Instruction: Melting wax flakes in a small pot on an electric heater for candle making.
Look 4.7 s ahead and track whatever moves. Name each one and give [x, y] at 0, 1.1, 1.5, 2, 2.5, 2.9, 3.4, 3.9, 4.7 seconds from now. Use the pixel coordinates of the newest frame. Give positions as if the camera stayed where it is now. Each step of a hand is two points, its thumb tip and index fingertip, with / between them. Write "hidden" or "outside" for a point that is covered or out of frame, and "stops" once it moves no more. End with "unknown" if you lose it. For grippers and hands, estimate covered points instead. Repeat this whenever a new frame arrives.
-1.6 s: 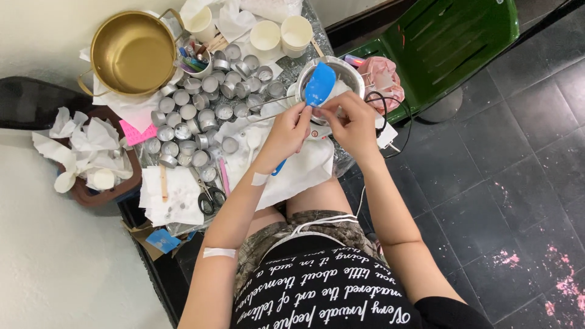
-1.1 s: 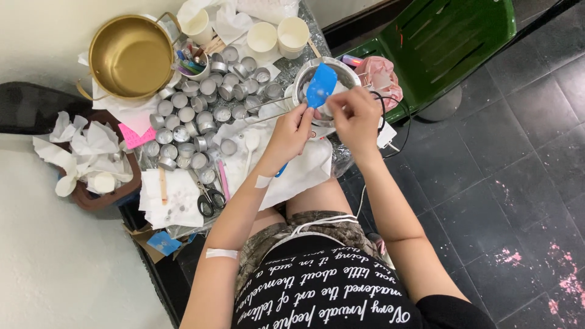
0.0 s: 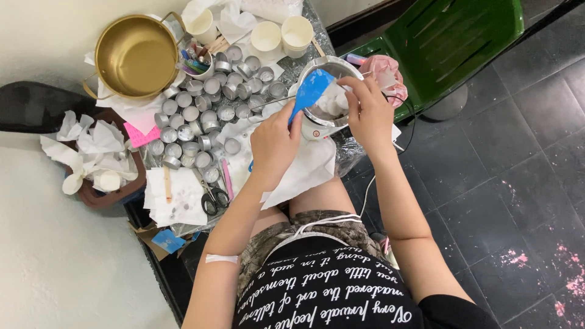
blue silicone spatula: [304, 100] [314, 98] [321, 99] [320, 106] [316, 107] [312, 105] [313, 104] [310, 102] [317, 103]
thin small scraping stick: hidden hidden [322, 103] [328, 101] [333, 98] [337, 96] [341, 92] hidden hidden
left hand: [301, 113]/[298, 102] [307, 113]/[305, 105] [312, 116]/[309, 105] [312, 122]/[310, 110] [307, 121]/[304, 111] [304, 118]/[304, 109] [308, 120]/[306, 110] [304, 117]/[304, 110] [309, 118]/[308, 108]
right hand: [348, 93]/[342, 83] [346, 106]/[350, 102] [330, 110]/[331, 106] [338, 100]/[336, 95] [349, 96]/[348, 92] [343, 103]/[344, 100] [348, 100]/[348, 98] [346, 95]/[350, 87] [342, 94]/[343, 85]

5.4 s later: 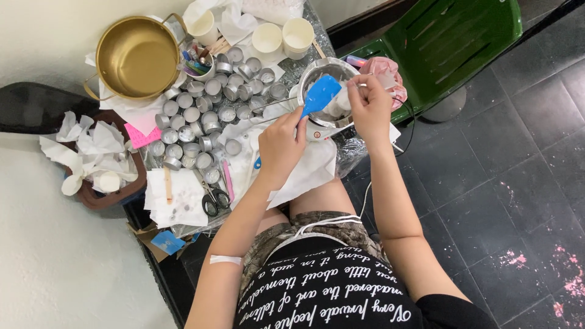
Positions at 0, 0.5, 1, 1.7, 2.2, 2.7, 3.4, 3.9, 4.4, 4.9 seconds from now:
blue silicone spatula: [313, 103] [309, 99] [309, 98] [311, 100] [311, 99] [318, 104] [316, 96] [314, 96] [315, 97] [321, 95]
thin small scraping stick: hidden hidden hidden hidden hidden [331, 88] [321, 102] [317, 108] hidden hidden
right hand: [349, 85]/[351, 86] [347, 94]/[351, 83] [341, 98]/[347, 93] [351, 90]/[357, 89] [352, 93]/[357, 94] [338, 94]/[341, 92] [327, 106]/[332, 107] [327, 111]/[332, 110] [343, 98]/[346, 98] [339, 102]/[342, 102]

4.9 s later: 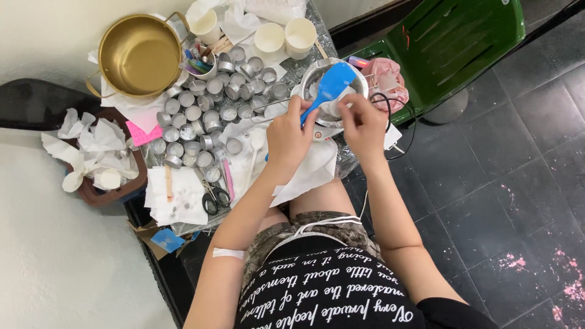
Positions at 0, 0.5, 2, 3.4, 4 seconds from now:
blue silicone spatula: [324, 94] [319, 97] [319, 101] [315, 111] [310, 110]
left hand: [316, 112]/[308, 108] [310, 113]/[303, 111] [309, 116]/[307, 120] [309, 128]/[304, 131] [303, 130]/[299, 131]
right hand: [343, 102]/[346, 102] [359, 98]/[362, 99] [344, 100]/[348, 98] [358, 91]/[358, 92] [357, 102]/[345, 82]

